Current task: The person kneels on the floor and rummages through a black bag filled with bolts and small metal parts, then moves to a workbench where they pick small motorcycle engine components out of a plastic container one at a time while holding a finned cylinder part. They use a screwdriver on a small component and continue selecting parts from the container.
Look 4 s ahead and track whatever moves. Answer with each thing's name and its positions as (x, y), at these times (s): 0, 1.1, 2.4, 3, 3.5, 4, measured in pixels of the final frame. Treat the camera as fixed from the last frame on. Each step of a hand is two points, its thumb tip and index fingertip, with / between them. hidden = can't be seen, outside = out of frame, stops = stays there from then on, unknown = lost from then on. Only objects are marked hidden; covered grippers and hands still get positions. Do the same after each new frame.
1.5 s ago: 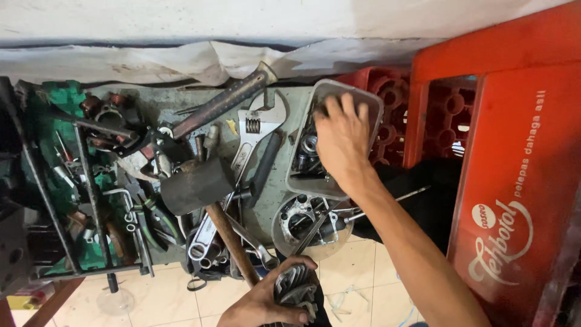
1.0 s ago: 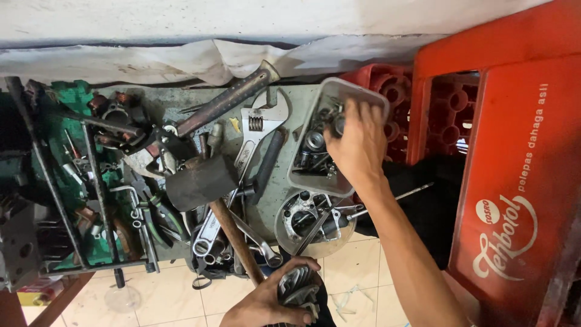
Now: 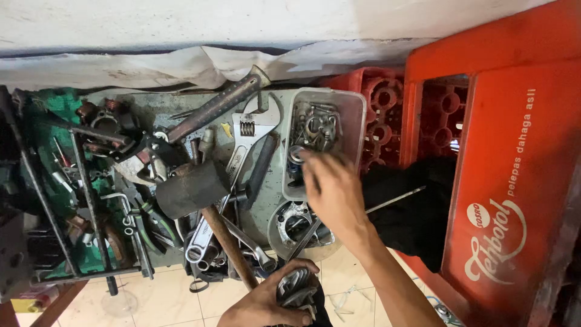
stack of finned metal cylinder covers: (297, 291) (296, 295) (281, 293) (280, 285) (281, 288) (280, 292)
green flange gasket: hidden (342, 129) (312, 127) stops
small round silver metal part: hidden (304, 170) (304, 170) (304, 170) (304, 170) (291, 165)
small whitish square part: hidden (324, 139) hidden (329, 109) stops
left hand: (309, 326)/(319, 276) outside/(317, 277) (290, 315)/(291, 258) (293, 306)/(293, 251) (295, 313)/(296, 256) (293, 318)/(295, 261)
right hand: (306, 171)/(304, 157) (326, 128)/(334, 121) (310, 175)/(325, 141) (334, 117)/(337, 105) (306, 176)/(300, 138) (305, 157)/(307, 145)

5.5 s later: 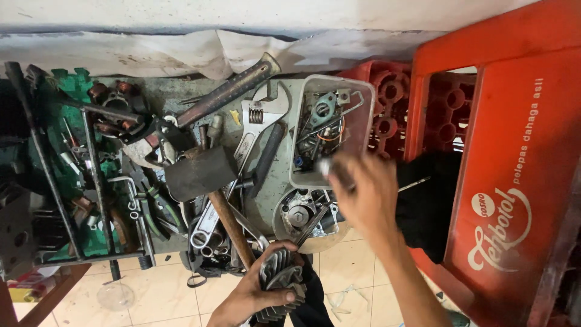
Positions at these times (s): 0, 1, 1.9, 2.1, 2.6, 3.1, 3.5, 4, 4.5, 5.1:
stack of finned metal cylinder covers: (281, 279) (283, 278) (284, 275) (283, 276) (286, 278) (286, 267) (274, 258) (269, 253) (307, 230) (312, 218)
green flange gasket: (323, 110) (323, 110) (323, 110) (323, 110) (327, 116) (305, 211) (305, 211) (305, 211) hidden hidden
left hand: (297, 301)/(298, 248) (298, 301)/(299, 248) (299, 298)/(299, 245) (299, 299)/(299, 247) (300, 300)/(301, 248) (297, 287)/(296, 233) (282, 271)/(277, 216) (270, 269)/(264, 210) (319, 236)/(303, 211) (285, 222)/(264, 203)
right hand: (322, 177)/(332, 161) (314, 166)/(304, 154) (302, 216)/(306, 209) (329, 166)/(337, 167) (327, 123)/(335, 116) (336, 198)/(340, 207) (350, 200)/(327, 187) (270, 294)/(290, 223) (312, 258)/(328, 218) (343, 234)/(348, 216)

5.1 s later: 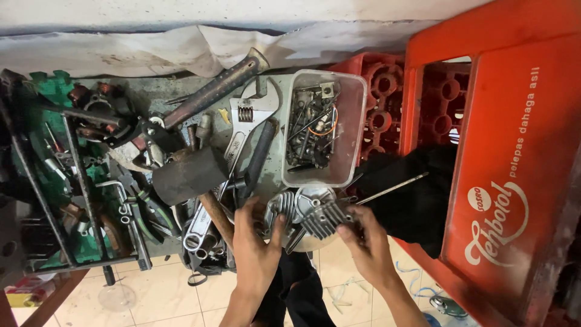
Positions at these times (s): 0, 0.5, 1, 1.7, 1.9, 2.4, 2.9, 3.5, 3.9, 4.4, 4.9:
stack of finned metal cylinder covers: (309, 213) (298, 217) (299, 207) (299, 221) stops
long screwdriver with dark handle: (361, 203) (361, 203) (361, 203) (361, 203) (361, 203) (361, 203) (361, 203) (383, 274) (396, 289) outside (342, 294)
left hand: (281, 218)/(259, 199) (273, 222)/(262, 210) (312, 221)/(307, 203) (289, 238)/(277, 233) (288, 235)/(276, 228) (251, 233)/(255, 237) (279, 251)/(263, 239) (301, 244)/(285, 239) (314, 241)/(290, 234) (295, 236)/(279, 227) (295, 236)/(272, 234)
right hand: (340, 228)/(345, 211) (335, 211)/(329, 200) (371, 216)/(318, 189) (310, 156)/(301, 138) (322, 160)/(322, 148) (334, 242)/(345, 232) (319, 241)/(334, 226) (326, 230)/(333, 209) (323, 237)/(328, 209) (332, 286)/(350, 277) (321, 257)/(325, 209)

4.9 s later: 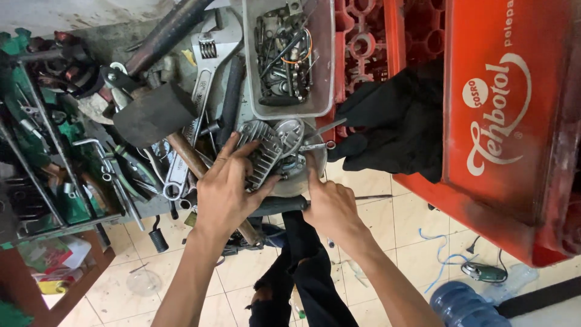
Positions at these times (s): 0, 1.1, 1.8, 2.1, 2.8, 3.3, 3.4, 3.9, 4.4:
long screwdriver with dark handle: (307, 203) (299, 211) (286, 213) (288, 212) (291, 211) (291, 211) (293, 209) (303, 217) (305, 226)
left hand: (274, 176)/(246, 171) (271, 176)/(248, 158) (273, 178)/(251, 159) (274, 177)/(251, 161) stops
right hand: (316, 207)/(314, 154) (289, 220)/(286, 182) (269, 217)/(284, 183) (277, 216)/(283, 182) (279, 215)/(281, 181) (279, 216)/(276, 186) (279, 214)/(279, 184) (285, 220)/(288, 189) (297, 230)/(301, 215)

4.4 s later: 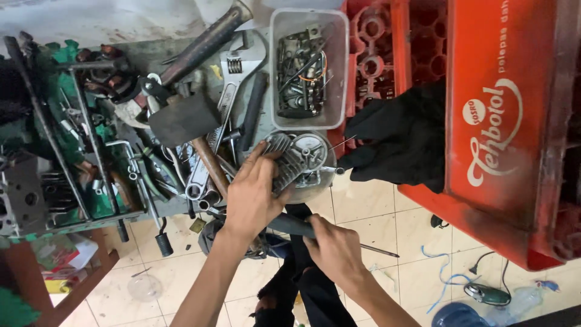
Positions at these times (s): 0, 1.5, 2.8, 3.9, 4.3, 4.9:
long screwdriver with dark handle: (318, 233) outside (332, 234) (308, 247) (301, 291) (292, 288)
small screws: hidden outside (265, 287) (274, 302) stops
left hand: (286, 189)/(271, 172) outside (257, 298)/(259, 288) (269, 313)/(272, 299) (268, 314)/(233, 273) (271, 314)/(256, 281)
right hand: (307, 238)/(312, 223) outside (323, 244)/(314, 216) (298, 251)/(295, 234) (282, 308)/(281, 293) (278, 303)/(282, 294)

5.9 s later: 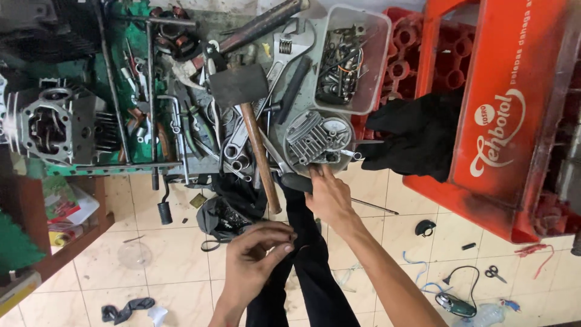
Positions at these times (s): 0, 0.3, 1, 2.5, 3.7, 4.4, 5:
long screwdriver with dark handle: (318, 189) (325, 193) (357, 195) outside hidden outside outside
small screws: (293, 238) (292, 232) (317, 175) outside hidden outside outside
left hand: (288, 247)/(288, 237) (292, 241)/(285, 215) (314, 184)/(318, 172) unknown
right hand: (308, 197)/(311, 169) (313, 195)/(313, 166) (332, 200)/(322, 180) outside unknown

